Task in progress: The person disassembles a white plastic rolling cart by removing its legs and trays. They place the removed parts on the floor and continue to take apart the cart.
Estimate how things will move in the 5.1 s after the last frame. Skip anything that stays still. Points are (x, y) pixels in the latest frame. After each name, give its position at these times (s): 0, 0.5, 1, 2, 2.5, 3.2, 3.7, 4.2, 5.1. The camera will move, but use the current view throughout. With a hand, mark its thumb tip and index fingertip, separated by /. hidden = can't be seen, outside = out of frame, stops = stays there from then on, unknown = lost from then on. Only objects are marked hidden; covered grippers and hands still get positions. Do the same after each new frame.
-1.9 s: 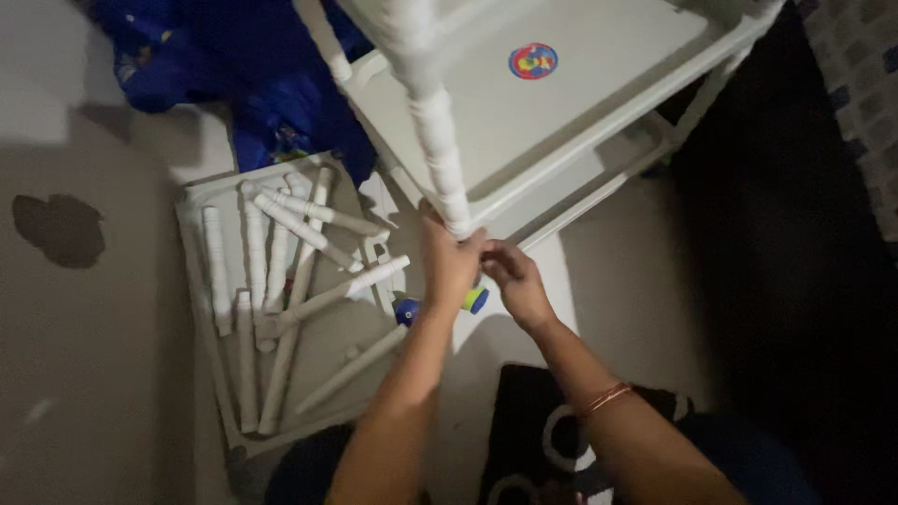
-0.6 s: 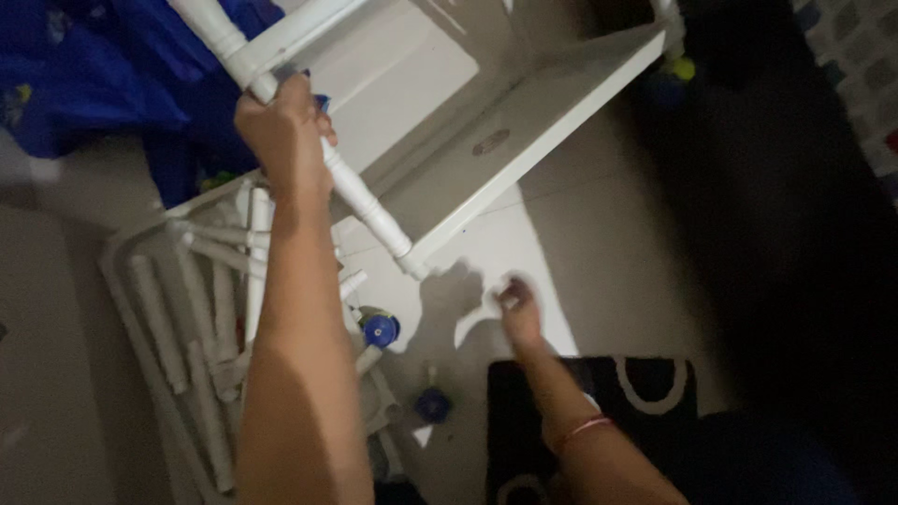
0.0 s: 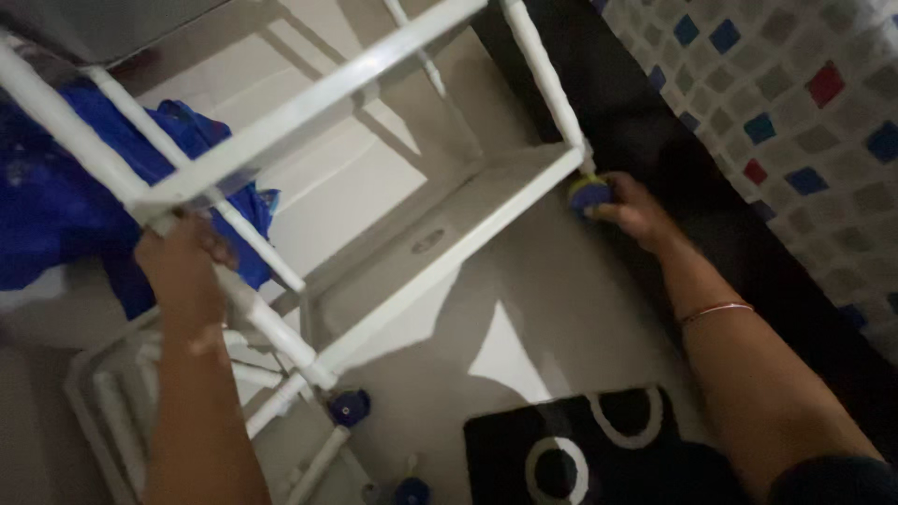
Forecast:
white plastic tiered cart: (351, 175) (366, 164) (385, 174) (372, 164) (373, 161) (383, 173) (362, 157) (369, 154) (402, 108)
blue and green caster wheel: (589, 195) (610, 290) (633, 287) (668, 270) (668, 294) (660, 311) (575, 365) (431, 424) (431, 424)
blue and green caster wheel: hidden hidden hidden (594, 309) (594, 309) (594, 309) (594, 309) (594, 309) outside
left hand: (203, 216)/(199, 218) (235, 280)/(238, 290) (222, 192)/(202, 209) (494, 279)/(450, 268) (484, 283)/(439, 272) (494, 287)/(446, 277) (476, 276)/(452, 255) (469, 271)/(458, 252) (350, 202)/(304, 194)
right hand: (586, 214)/(599, 174) (600, 284)/(593, 274) (610, 274)/(602, 275) (598, 274)/(605, 265) (595, 274)/(592, 269) (595, 274)/(603, 289) (561, 339)/(558, 339) (505, 306)/(519, 299) outside

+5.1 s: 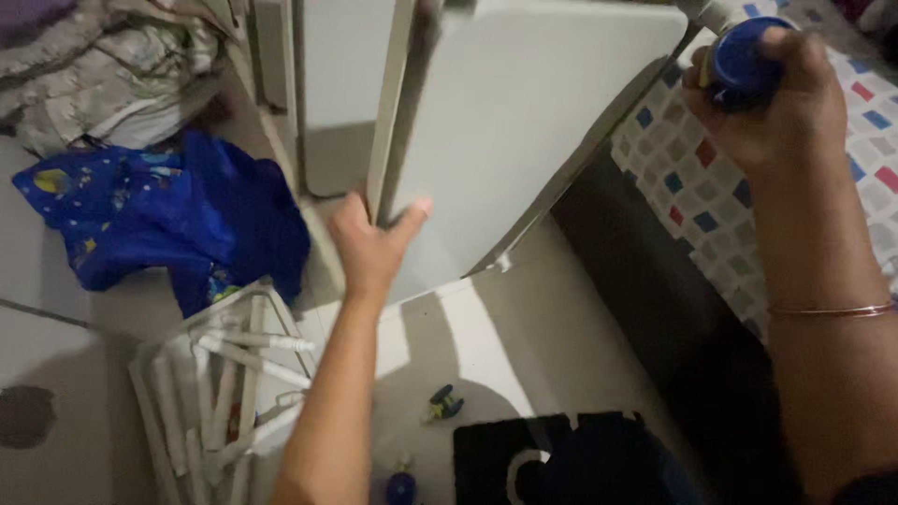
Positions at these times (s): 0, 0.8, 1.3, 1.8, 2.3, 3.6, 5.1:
white plastic tiered cart: (463, 140) (467, 158) (438, 148) (431, 141) (424, 138) (470, 154) (439, 127)
blue and green caster wheel: (747, 63) (677, 243) (640, 257) (668, 299) hidden (397, 418) (397, 418)
left hand: (425, 200)/(392, 195) (445, 316)/(414, 305) (496, 291)/(487, 271) (537, 186)/(538, 180) (531, 188)/(531, 172) (539, 317)/(539, 315) (458, 261)/(450, 227)
right hand: (769, 53)/(733, 50) (692, 247)/(671, 213) (649, 237)/(602, 236) (644, 275)/(628, 267) (464, 370)/(459, 369) (610, 239)/(613, 234) (484, 261)/(521, 223)

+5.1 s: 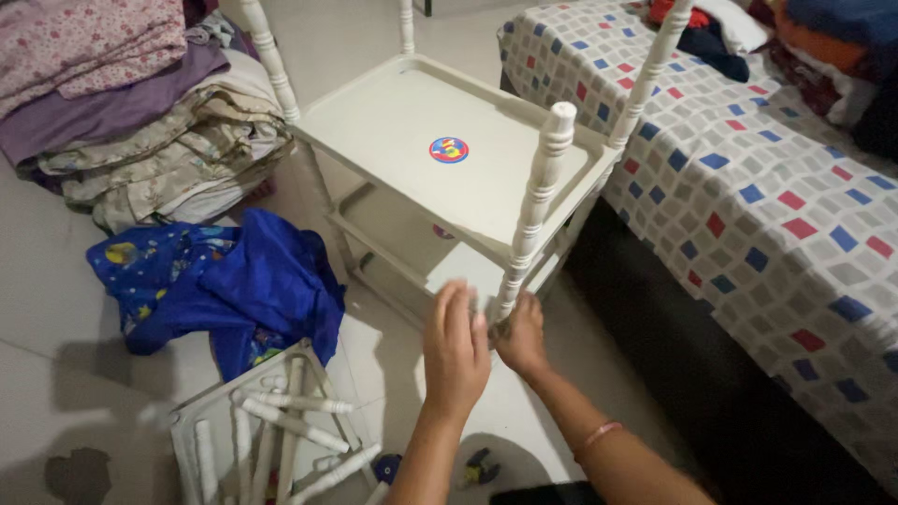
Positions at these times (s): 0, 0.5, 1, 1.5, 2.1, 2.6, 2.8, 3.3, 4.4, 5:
white plastic tiered cart: (449, 210) (455, 211) (449, 223) (456, 232) (451, 230) (454, 226) (466, 234) (460, 240) (456, 228) (458, 228)
white plastic cart leg: (537, 203) (540, 219) (549, 224) (347, 115) (247, 391) (262, 458) (250, 447) hidden hidden hidden
white plastic cart leg: (271, 59) (271, 59) (271, 59) (271, 59) (271, 59) (271, 59) (271, 59) (280, 187) (346, 205) (339, 215)
left hand: (477, 317)/(470, 289) (569, 239)/(564, 237) (579, 221)/(572, 228) (370, 165)/(335, 133) (263, 409)/(242, 392) (307, 464)/(287, 464) (301, 461)/(284, 460) (316, 254)/(290, 212) (386, 216)/(382, 237) (389, 225)/(383, 242)
right hand: (493, 322)/(523, 287) (498, 307)/(499, 293) (486, 300)/(499, 285) (491, 315)/(512, 300) (433, 240)/(434, 218) (508, 239)/(506, 214) (537, 245)/(533, 221) (446, 259)/(434, 228) (401, 287)/(413, 260) (401, 290)/(425, 267)

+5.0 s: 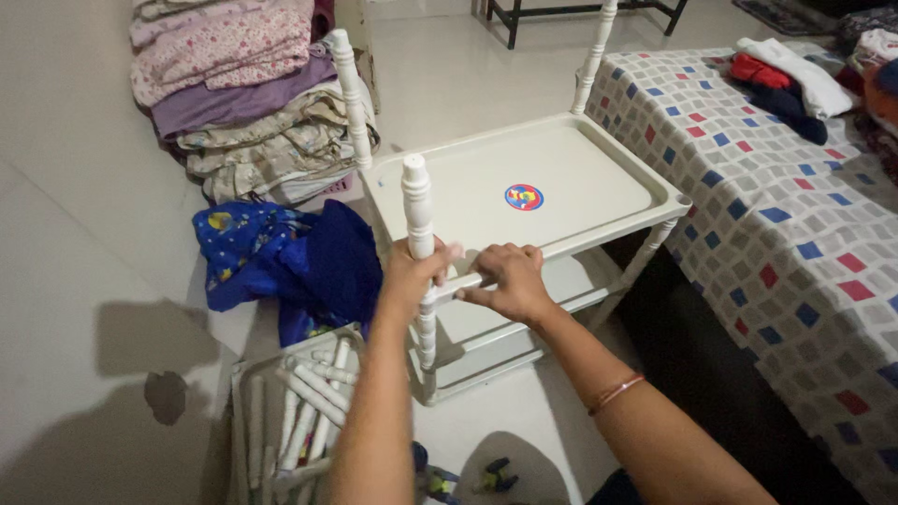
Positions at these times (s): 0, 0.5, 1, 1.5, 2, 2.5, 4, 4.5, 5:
white plastic cart leg: (418, 224) (410, 211) (304, 256) (302, 411) hidden hidden hidden hidden hidden
white plastic cart leg: (351, 98) (351, 98) (351, 98) (351, 98) (351, 98) (361, 152) (502, 300) (527, 310) (468, 266)
left hand: (458, 239)/(449, 253) (439, 213)/(428, 226) (317, 297)/(305, 282) (334, 424)/(319, 414) (354, 305)/(318, 292) (385, 211)/(366, 184) (511, 299)/(463, 265) (511, 294)/(459, 261) (493, 315)/(450, 276)
right hand: (459, 299)/(482, 281) (460, 299)/(481, 277) (468, 298)/(482, 280) (487, 284)/(488, 287) (525, 264)/(531, 276) (543, 282)/(544, 252) (466, 274)/(481, 286) (470, 260)/(478, 268) (461, 234)/(459, 238)

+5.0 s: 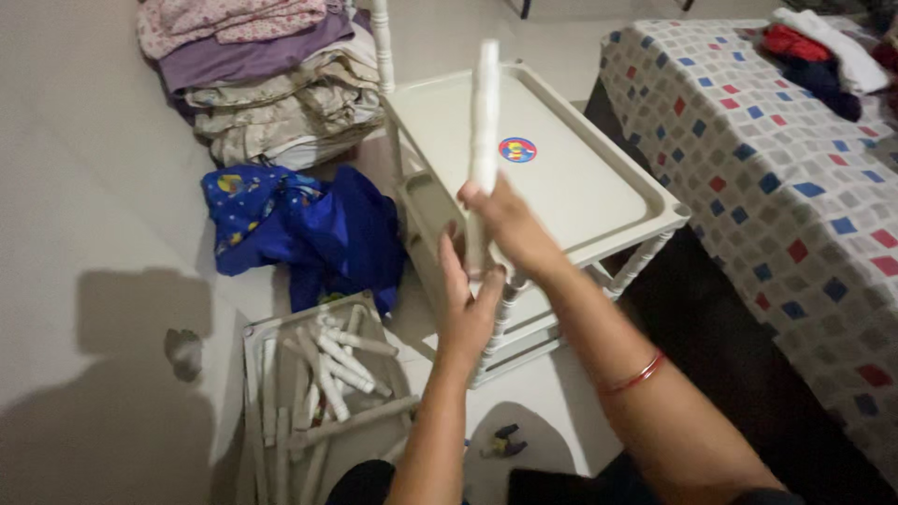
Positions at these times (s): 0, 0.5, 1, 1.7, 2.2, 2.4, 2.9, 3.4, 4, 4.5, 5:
white plastic tiered cart: (526, 210) (526, 204) (514, 205) (527, 231) (519, 202) (492, 185) (490, 217) (534, 223) (512, 217) (490, 209) (471, 213)
white plastic cart leg: (483, 154) (331, 345) hidden hidden hidden hidden hidden hidden hidden hidden hidden
white plastic cart leg: (383, 45) (383, 45) (383, 45) (331, 63) (375, 21) (478, 29) (679, 85) (679, 85) (679, 85) (756, 167) outside
left hand: (497, 273)/(455, 232) (354, 382)/(325, 353) (378, 348)/(369, 351) (371, 158)/(344, 140) (403, 148)/(390, 131) (480, 127)/(452, 94) (551, 184)/(530, 121) (460, 222)/(427, 210) (451, 249)/(382, 230) (663, 250)/(640, 255) (629, 43)/(586, 54)
right hand: (469, 186)/(467, 193) (481, 245)/(473, 201) (478, 233)/(487, 215) (599, 323)/(583, 289) (657, 266)/(650, 227) (583, 213)/(627, 176) (548, 228)/(548, 201) (649, 187)/(648, 192) (600, 274)/(595, 267) (548, 291)/(554, 274) (536, 285)/(539, 287)

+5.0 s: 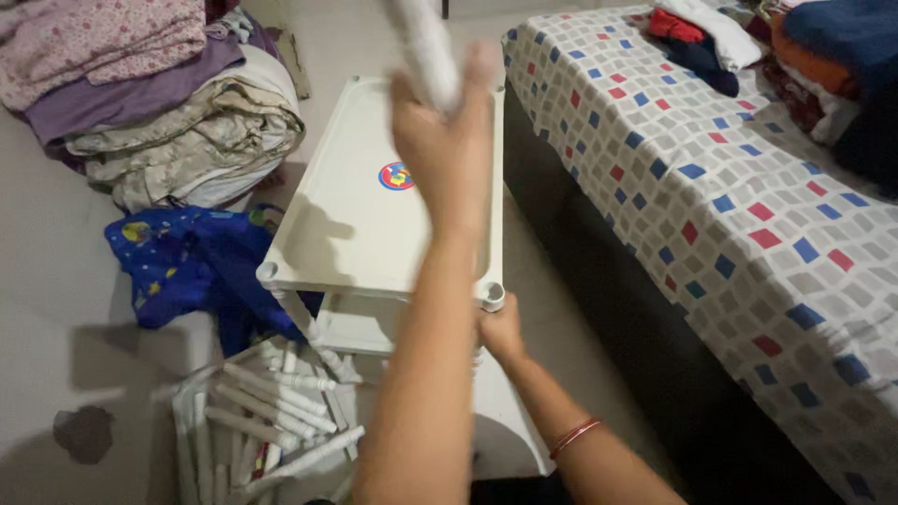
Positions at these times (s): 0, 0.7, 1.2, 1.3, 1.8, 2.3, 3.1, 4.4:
white plastic tiered cart: (393, 238) (412, 235) (410, 243) (413, 238) (410, 238) (413, 236) (441, 229) (436, 227)
white plastic cart leg: (432, 63) (222, 407) (231, 441) stops
left hand: (480, 74)/(448, 85) (252, 428)/(220, 418) (468, 308)/(475, 307) (469, 299)/(483, 301) (467, 289)/(476, 285) (319, 292)/(299, 273) (434, 305)/(433, 301) (467, 340)/(455, 301)
right hand: (466, 302)/(469, 304) (502, 306)/(501, 288) (514, 315)/(507, 296) (513, 315)/(507, 298) (503, 304)/(492, 297) (498, 309)/(506, 289) (456, 274)/(446, 270) (543, 230)/(539, 221)

